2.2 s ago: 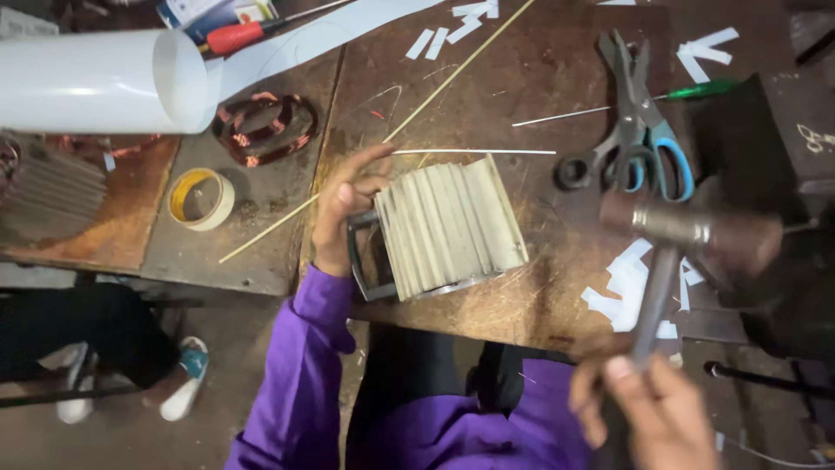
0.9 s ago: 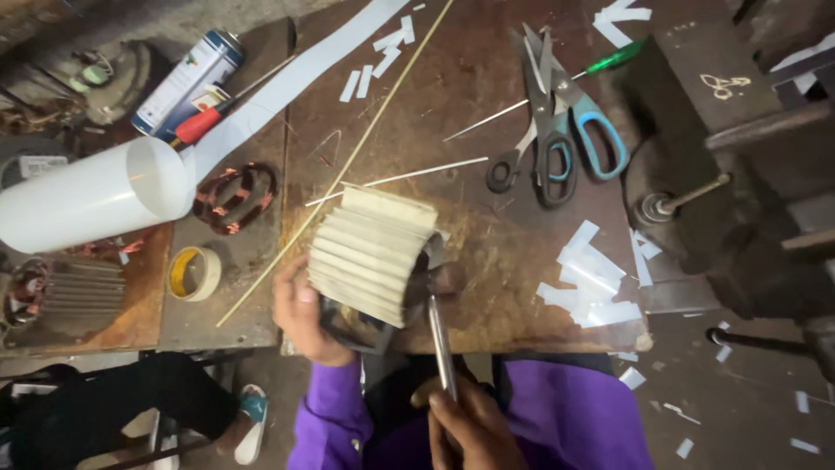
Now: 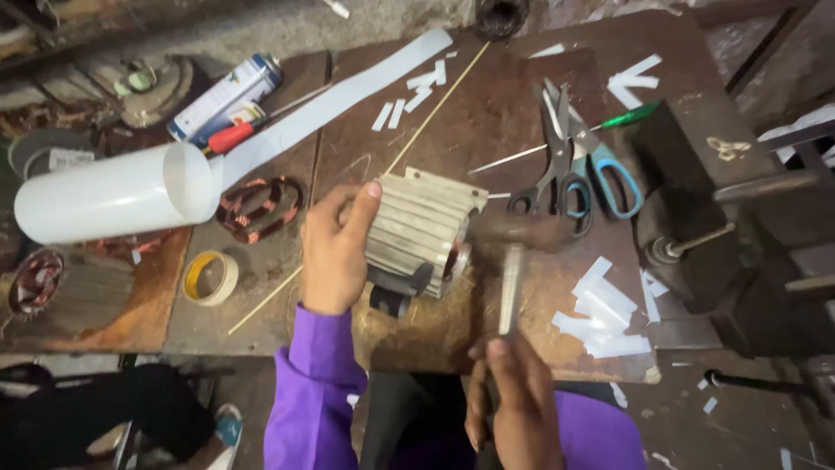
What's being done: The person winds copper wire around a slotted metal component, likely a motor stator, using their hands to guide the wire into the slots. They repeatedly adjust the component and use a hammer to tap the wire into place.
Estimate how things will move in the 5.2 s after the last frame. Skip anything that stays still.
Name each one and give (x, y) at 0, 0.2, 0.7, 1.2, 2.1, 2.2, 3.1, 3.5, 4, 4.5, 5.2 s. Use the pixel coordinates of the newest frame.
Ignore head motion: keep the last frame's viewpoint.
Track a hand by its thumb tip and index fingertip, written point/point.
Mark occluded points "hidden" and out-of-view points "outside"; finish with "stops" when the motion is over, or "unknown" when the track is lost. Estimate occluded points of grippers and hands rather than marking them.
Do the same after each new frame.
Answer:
cream finned motor stator with copper windings: (417, 235) (420, 236) (395, 259) (386, 262) (394, 256) stops
hammer with steel shaft and black grip: (506, 320) (474, 330) (584, 313) (575, 234) stops
left hand: (376, 190)/(371, 197) (370, 197)/(373, 202) (337, 255)/(342, 235) (400, 337)/(385, 331) (406, 330)/(400, 308) (407, 329)/(401, 310) (413, 320)/(408, 307) (420, 319)/(410, 305) (419, 319)/(409, 310) (420, 313)/(413, 307) (419, 312)/(408, 305)
right hand: (496, 338)/(470, 356) (473, 350)/(458, 375) (568, 346)/(566, 323) (476, 313)/(487, 300) (443, 302)/(433, 285) (450, 310)/(443, 290) (447, 289)/(458, 287) (447, 291)/(456, 285) (475, 297)/(483, 287) (442, 294)/(449, 284) (452, 313)/(450, 293)

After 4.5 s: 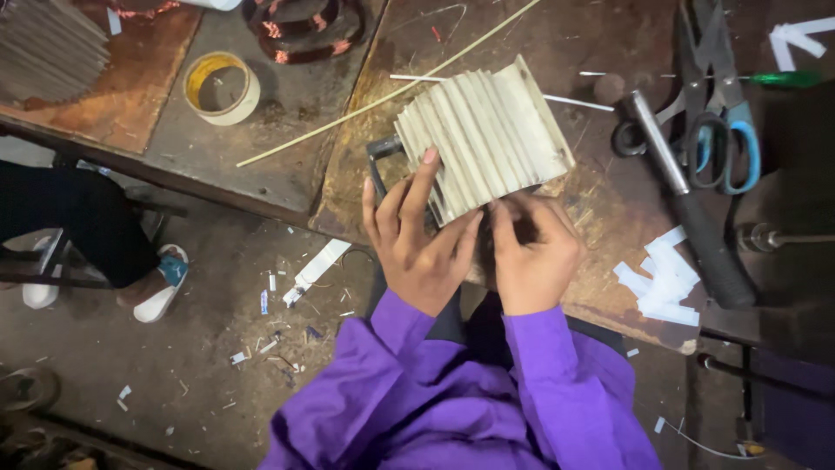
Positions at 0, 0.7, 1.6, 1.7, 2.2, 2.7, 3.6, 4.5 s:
left hand: (475, 217)/(471, 208) (474, 215)/(467, 204) (464, 212)/(465, 203) (466, 212)/(463, 203) (470, 225)/(464, 210) (465, 208)/(381, 156) (449, 258)/(471, 228) (439, 257)/(472, 228)
right hand: (500, 205)/(512, 197) (510, 229)/(521, 207) (497, 206)/(500, 189) (496, 209)/(499, 190) (504, 208)/(510, 193) (497, 194)/(526, 160) (487, 249)/(483, 241) (480, 239)/(481, 231)

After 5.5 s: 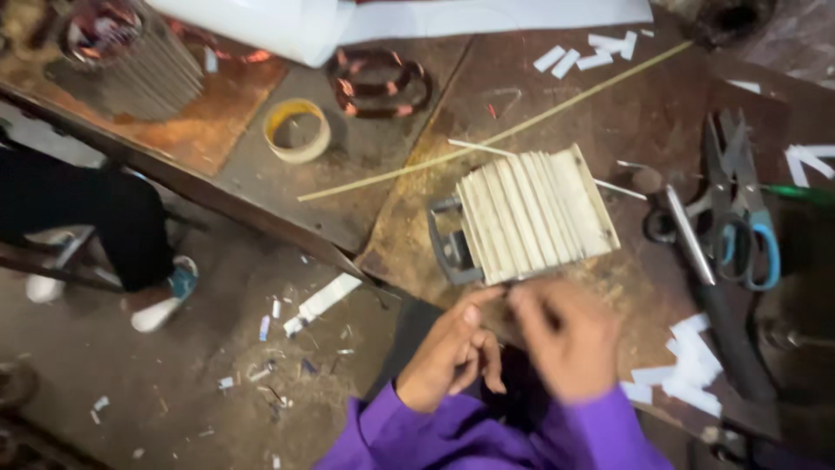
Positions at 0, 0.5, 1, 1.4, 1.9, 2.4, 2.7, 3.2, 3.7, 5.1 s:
cream finned motor stator with copper windings: (532, 215) (532, 215) (532, 215) (532, 215) (532, 215) (532, 215) (532, 215) (519, 236) (500, 200) (502, 194)
left hand: (462, 301)/(502, 291) (495, 307)/(505, 297) (516, 363)/(497, 306) (495, 355)/(498, 337) (474, 336)/(483, 326) (460, 327)/(469, 321) (390, 240)/(396, 224) (491, 379)/(466, 279) (485, 334)/(471, 283) (484, 279)/(486, 250)
right hand: (515, 301)/(518, 296) (522, 287)/(527, 293) (511, 295)/(520, 291) (506, 294)/(511, 285) (515, 299)/(511, 287) (512, 284)/(523, 279) (522, 303)/(539, 298) (604, 275)/(598, 235) (521, 298)/(531, 270) (533, 271)/(518, 246)

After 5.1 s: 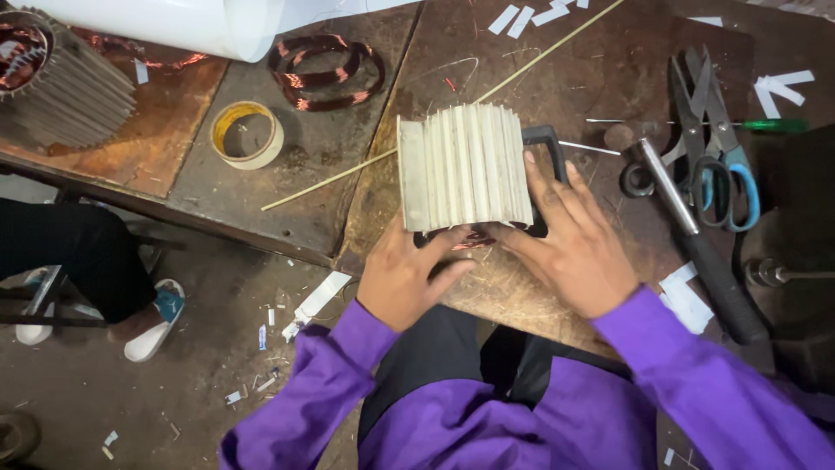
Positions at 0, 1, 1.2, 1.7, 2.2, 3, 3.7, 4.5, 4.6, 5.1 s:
cream finned motor stator with copper windings: (467, 170) (467, 167) (469, 167) (466, 167) (469, 169) (458, 211) (455, 210) (457, 218) stops
left hand: (463, 259)/(461, 230) (449, 250)/(461, 228) (446, 246)/(462, 227) (453, 256)/(463, 230) (440, 272)/(443, 244) (368, 180)/(403, 182) (370, 180)/(403, 179) (372, 199)/(404, 194) stops
right hand: (512, 243)/(493, 220) (491, 244)/(488, 218) (496, 239)/(489, 214) (517, 247)/(490, 218) (584, 256)/(539, 233) (529, 273)/(540, 259) (533, 260)/(553, 250) (516, 283)/(510, 278) (514, 282)/(507, 278) (513, 274)/(505, 276)

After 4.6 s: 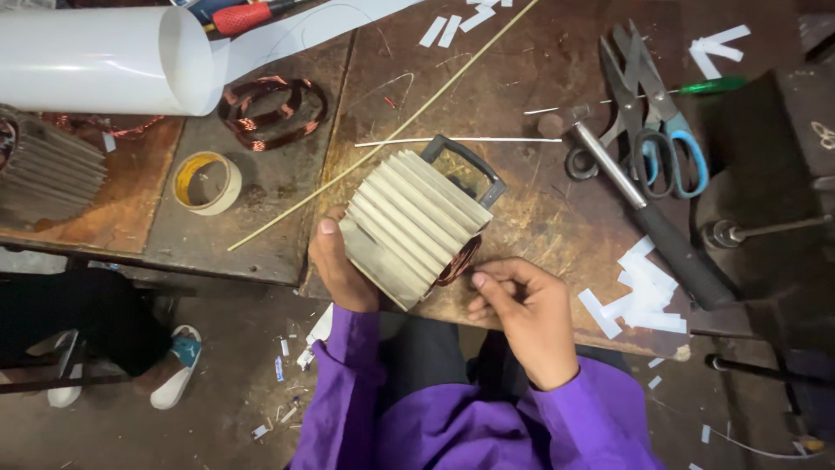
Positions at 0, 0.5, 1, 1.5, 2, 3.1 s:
cream finned motor stator with copper windings: (416, 227) (417, 226) (424, 221) (426, 219) (429, 218) (439, 237)
left hand: (323, 222)/(362, 212) (324, 222)/(361, 211) (331, 221)/(360, 211) (334, 222)/(364, 211) (337, 220)/(368, 211) (359, 245)/(381, 238)
right hand: (480, 280)/(475, 277) (477, 272)/(472, 275) (480, 274)/(476, 275) (460, 297)/(467, 290) (455, 303)/(466, 292) (481, 307)/(491, 291)

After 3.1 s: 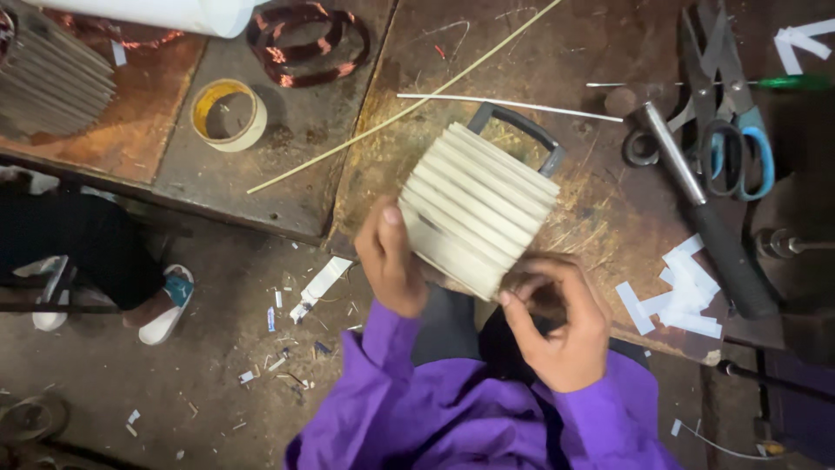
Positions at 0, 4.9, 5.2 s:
cream finned motor stator with copper windings: (478, 209) (500, 217) (487, 226)
left hand: (391, 206)/(411, 202) (449, 291)/(423, 223) (524, 305)/(385, 230)

